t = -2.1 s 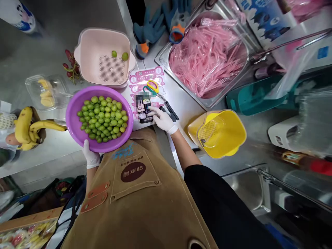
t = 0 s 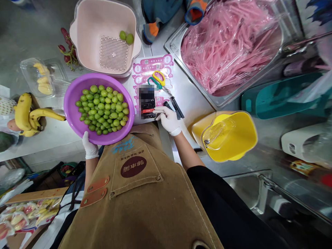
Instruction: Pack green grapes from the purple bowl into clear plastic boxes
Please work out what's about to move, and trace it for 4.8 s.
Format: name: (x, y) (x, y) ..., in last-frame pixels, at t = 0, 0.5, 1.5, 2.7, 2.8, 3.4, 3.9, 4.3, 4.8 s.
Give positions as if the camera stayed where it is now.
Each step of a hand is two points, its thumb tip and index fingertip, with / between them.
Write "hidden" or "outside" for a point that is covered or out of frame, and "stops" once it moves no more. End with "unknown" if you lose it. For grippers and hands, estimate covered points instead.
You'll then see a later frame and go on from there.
black smartphone: (147, 102) (147, 102) (147, 102) (146, 97) stops
right hand: (159, 115)/(153, 110) (159, 115)/(153, 111) (158, 112)/(156, 107) (138, 105)/(155, 94) stops

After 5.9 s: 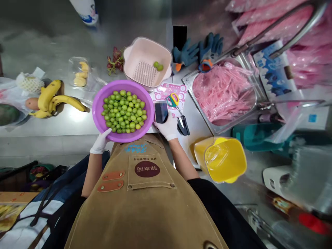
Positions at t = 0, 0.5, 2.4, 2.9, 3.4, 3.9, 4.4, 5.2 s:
black smartphone: (161, 112) (164, 121) (166, 123) stops
purple bowl of green grapes: (123, 111) (135, 100) stops
clear plastic box: (95, 93) (95, 93) (91, 100) (99, 139) (102, 131) (105, 128) (102, 126) (97, 135)
pair of green grapes: (158, 66) (158, 66) (149, 53) (98, 128) (109, 124) (113, 119) (111, 119) hidden
left hand: (112, 128)/(112, 123) (128, 120)/(126, 114) (79, 106)/(74, 104) (96, 144)/(91, 142) (100, 138)/(96, 136) (100, 132)/(99, 131) (98, 133)/(96, 133) (87, 139)/(90, 135)
right hand: (153, 123)/(168, 112) (166, 112)/(170, 105) (147, 60)/(147, 58) (96, 132)/(94, 128) (135, 117)/(122, 101) (134, 122)/(125, 110) (133, 120)/(129, 117) (97, 136)/(90, 131)

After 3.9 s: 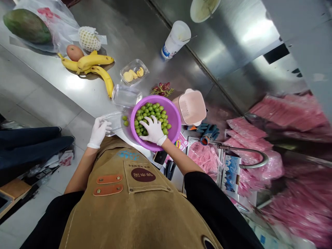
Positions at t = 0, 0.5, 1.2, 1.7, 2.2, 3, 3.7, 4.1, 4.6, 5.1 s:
clear plastic box: (115, 122) (115, 120) (111, 126) (115, 121) (116, 121) (117, 120) (121, 122) (124, 122) (119, 114) (124, 114)
left hand: (107, 122)/(105, 119) (105, 122)/(102, 119) (99, 122)/(100, 118) (100, 121)/(102, 117) stops
right hand: (140, 136)/(140, 122) (141, 135)/(138, 129) (111, 127)/(106, 117) (148, 124)/(157, 108) (146, 119)/(158, 109) (150, 122)/(155, 115) (156, 115)/(157, 111) (124, 123)/(125, 119) (152, 124)/(155, 115) (151, 126)/(160, 117)

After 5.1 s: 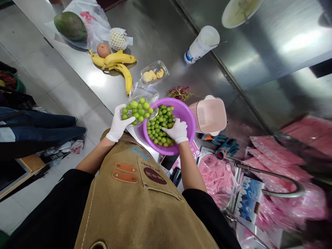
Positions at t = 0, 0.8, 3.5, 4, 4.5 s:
clear plastic box: (139, 111) (139, 113) hidden outside outside
left hand: (135, 118)/(125, 106) (129, 111)/(127, 106) unknown
right hand: (162, 128)/(174, 121) (175, 121)/(175, 122) (47, 178)/(60, 170) (20, 186)/(35, 181) unknown

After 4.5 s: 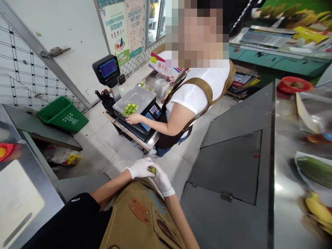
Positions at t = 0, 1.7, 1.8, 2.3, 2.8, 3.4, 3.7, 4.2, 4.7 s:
left hand: (154, 176)/(155, 169) outside outside outside outside outside outside outside outside

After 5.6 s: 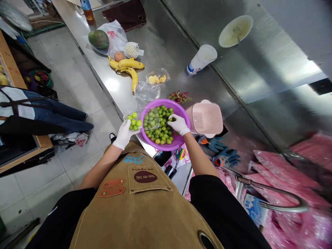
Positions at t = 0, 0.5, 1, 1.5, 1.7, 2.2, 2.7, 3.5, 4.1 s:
clear plastic box: (142, 121) (143, 123) (139, 121) (141, 121) (143, 122) (145, 123) (143, 124) (140, 123) (124, 121)
left hand: (131, 117)/(132, 119) (135, 120)/(135, 122) (130, 119)/(129, 121) (130, 118)/(130, 121) (133, 118)/(132, 122) (135, 119)/(134, 122) (133, 119)/(133, 122) (130, 119)/(130, 121) (113, 120)/(113, 122)
right hand: (169, 123)/(169, 120) (141, 122)/(139, 114) (158, 130)/(169, 118) (159, 126)/(165, 119) (159, 126)/(163, 120) (164, 116)/(165, 113) (152, 116)/(149, 114) (149, 118)/(147, 113) (159, 117)/(160, 114)

